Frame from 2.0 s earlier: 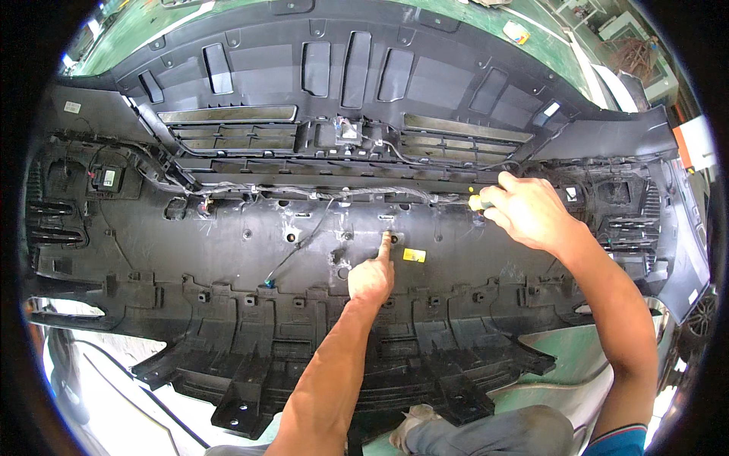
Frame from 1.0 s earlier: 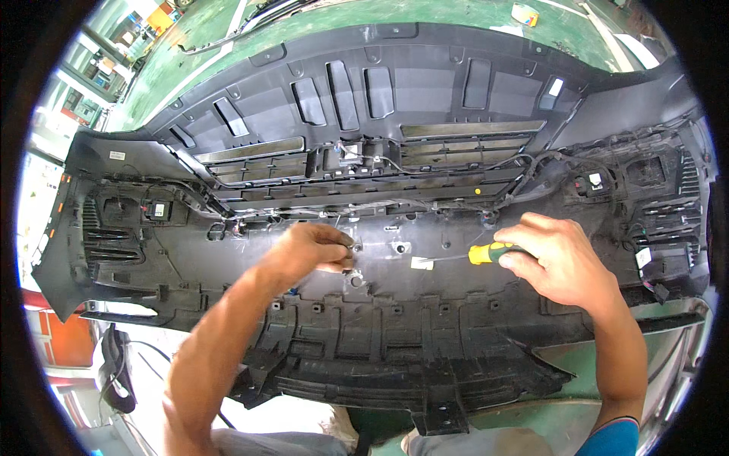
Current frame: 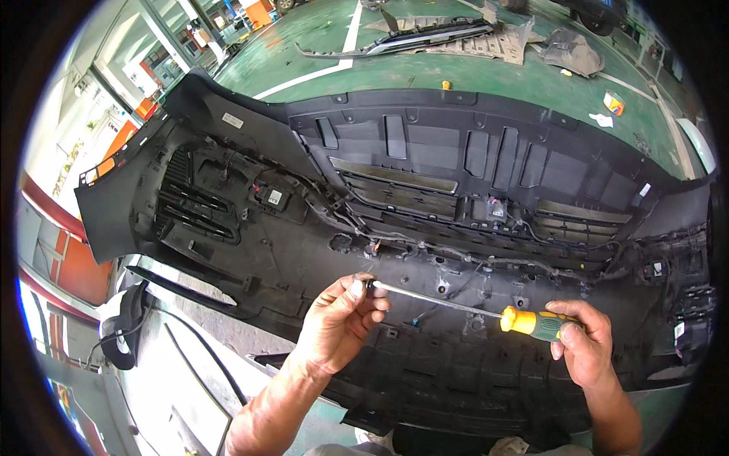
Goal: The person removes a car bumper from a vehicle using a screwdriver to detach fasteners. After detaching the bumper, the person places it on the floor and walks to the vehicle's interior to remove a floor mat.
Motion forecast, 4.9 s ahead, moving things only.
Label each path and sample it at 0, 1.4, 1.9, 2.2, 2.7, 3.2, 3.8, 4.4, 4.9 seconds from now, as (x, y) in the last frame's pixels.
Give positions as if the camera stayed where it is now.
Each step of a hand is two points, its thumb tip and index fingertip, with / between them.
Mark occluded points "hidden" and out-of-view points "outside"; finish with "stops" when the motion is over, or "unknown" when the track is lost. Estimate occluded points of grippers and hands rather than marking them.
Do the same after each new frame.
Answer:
yellow and green screwdriver: (516, 320) (450, 259) (429, 245) (422, 244) (436, 238) (426, 245) (460, 231) (493, 242) (479, 244)
small black screw: (371, 285) (398, 265) hidden hidden hidden hidden (410, 242) (433, 252) (424, 255)
left hand: (353, 286)/(366, 277) (403, 266)/(405, 267) (388, 282)/(400, 254) (384, 280)/(398, 253) (355, 316)/(364, 292) (251, 348)/(249, 337) (388, 259)/(392, 232) (405, 252)/(403, 230) (408, 252)/(405, 231)
right hand: (564, 328)/(552, 311) (479, 269)/(480, 243) (450, 252)/(445, 232) (443, 251)/(437, 232) (458, 244)/(452, 224) (450, 250)/(444, 232) (494, 234)/(489, 211) (527, 241)/(530, 211) (511, 249)/(503, 217)

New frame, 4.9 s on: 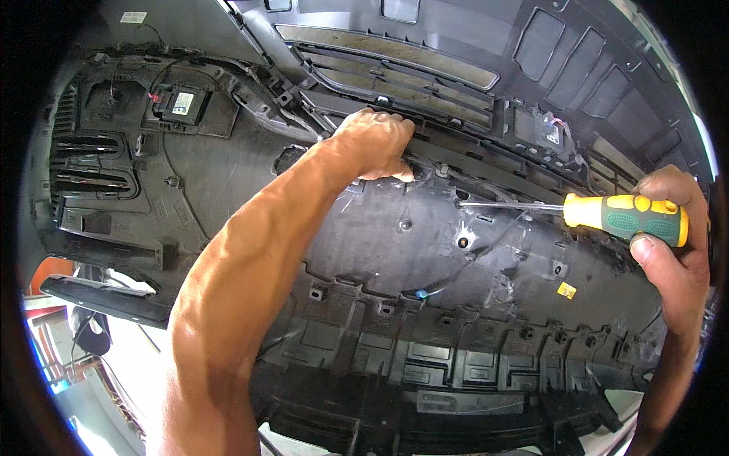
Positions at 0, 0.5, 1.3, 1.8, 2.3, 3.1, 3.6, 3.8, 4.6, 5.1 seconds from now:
yellow and green screwdriver: (581, 211) (556, 221) (488, 225) (450, 204) (420, 186) (413, 169) (408, 168) (406, 169) (415, 174) (421, 173)
small black screw: (459, 204) (437, 214) (392, 201) hidden hidden hidden hidden hidden hidden hidden
right hand: (643, 252)/(645, 185) (621, 263)/(627, 205) (538, 267)/(543, 227) (501, 236)/(492, 200) (476, 205)/(452, 146) (448, 168)/(432, 117) (441, 170)/(418, 114) (432, 168)/(417, 114) (439, 178)/(443, 139) (451, 177)/(445, 140)

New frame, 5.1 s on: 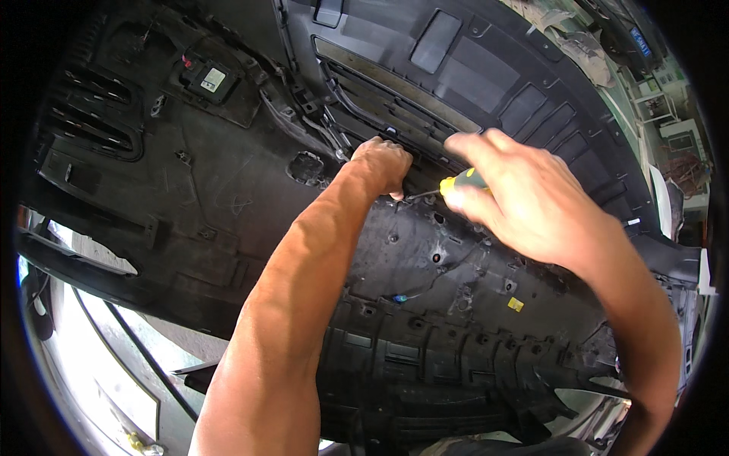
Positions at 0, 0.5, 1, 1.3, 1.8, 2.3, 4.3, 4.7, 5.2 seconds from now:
yellow and green screwdriver: (451, 186) (447, 195) (455, 196) (449, 200) (450, 191) (447, 196) (447, 175) (542, 235) (546, 292)
left hand: (398, 196)/(398, 167) (398, 200)/(398, 166) (399, 200)/(399, 167) (398, 200)/(399, 166) (397, 200)/(397, 167) (397, 198)/(398, 170) (397, 185)/(400, 152) (388, 176)/(401, 136) (378, 198)/(399, 172)
right hand: (474, 191)/(473, 166) (461, 213)/(477, 188) (474, 202)/(485, 186) (478, 226)/(470, 195) (473, 199)/(482, 187) (466, 198)/(478, 184) (457, 184)/(477, 174) (576, 257)/(576, 229) (557, 310)/(562, 289)

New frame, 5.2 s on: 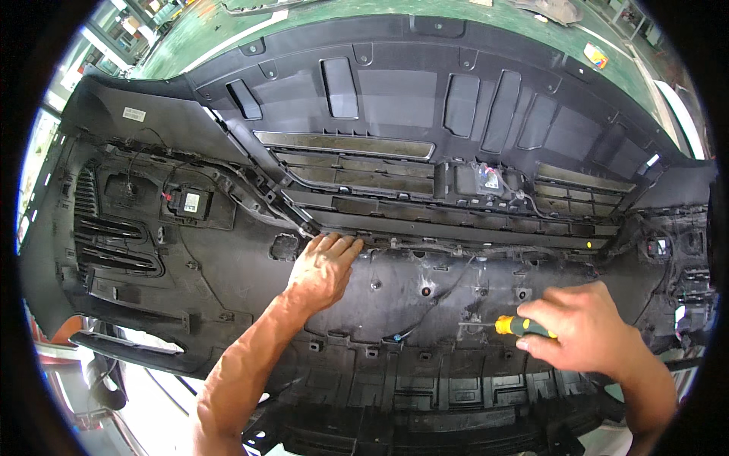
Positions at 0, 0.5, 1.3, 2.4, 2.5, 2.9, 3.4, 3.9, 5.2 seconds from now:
yellow and green screwdriver: (507, 326) (541, 411) outside outside outside outside outside outside outside
left hand: (347, 267)/(358, 240) (372, 324)/(373, 278) outside outside outside unknown
right hand: (523, 344)/(530, 317) (581, 440)/(596, 405) unknown

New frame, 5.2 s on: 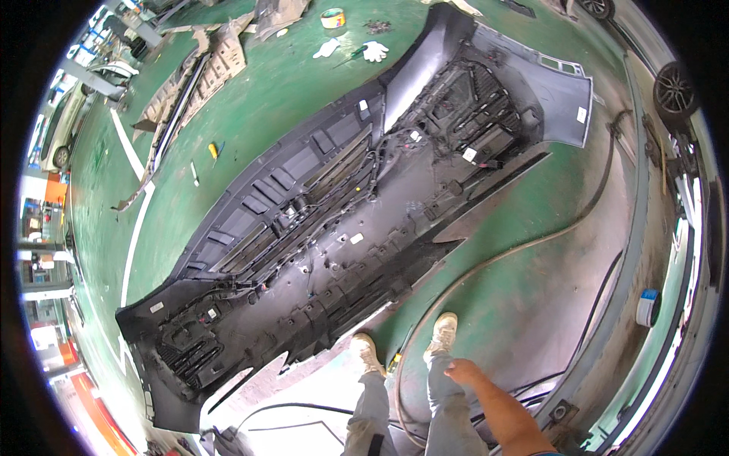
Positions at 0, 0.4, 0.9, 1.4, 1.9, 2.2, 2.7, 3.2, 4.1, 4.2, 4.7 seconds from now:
left hand: (332, 446)/(333, 444) outside outside outside (322, 435)/(324, 431) (302, 424)/(307, 421) (315, 428)/(317, 425) (305, 425)/(310, 422) (304, 423)/(308, 421) (305, 422)/(308, 419) (398, 408)/(393, 401)
right hand: (442, 374)/(450, 371) (403, 431)/(410, 425) outside (445, 429)/(449, 415) (505, 426)/(507, 414) (506, 426)/(508, 412) (505, 428)/(506, 415) (503, 428)/(504, 413) (519, 414)/(517, 411) (519, 412)/(515, 410) (557, 388)/(558, 387)

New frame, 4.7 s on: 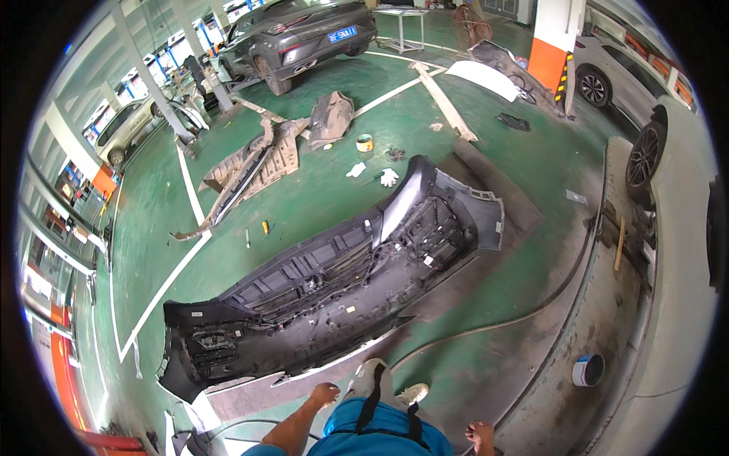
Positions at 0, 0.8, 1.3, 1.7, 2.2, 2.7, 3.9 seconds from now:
left hand: (337, 390)/(337, 390) (439, 295)/(436, 293) (485, 256)/(478, 261) (514, 265)/(511, 267) (532, 147)/(530, 150) (542, 169)/(539, 173) (600, 89)/(598, 86)
right hand: (471, 424)/(472, 423) (526, 389)/(521, 390) (571, 328)/(570, 332) (595, 234)/(592, 237) (587, 212)/(587, 215) (605, 187)/(605, 189) (612, 112)/(608, 112)

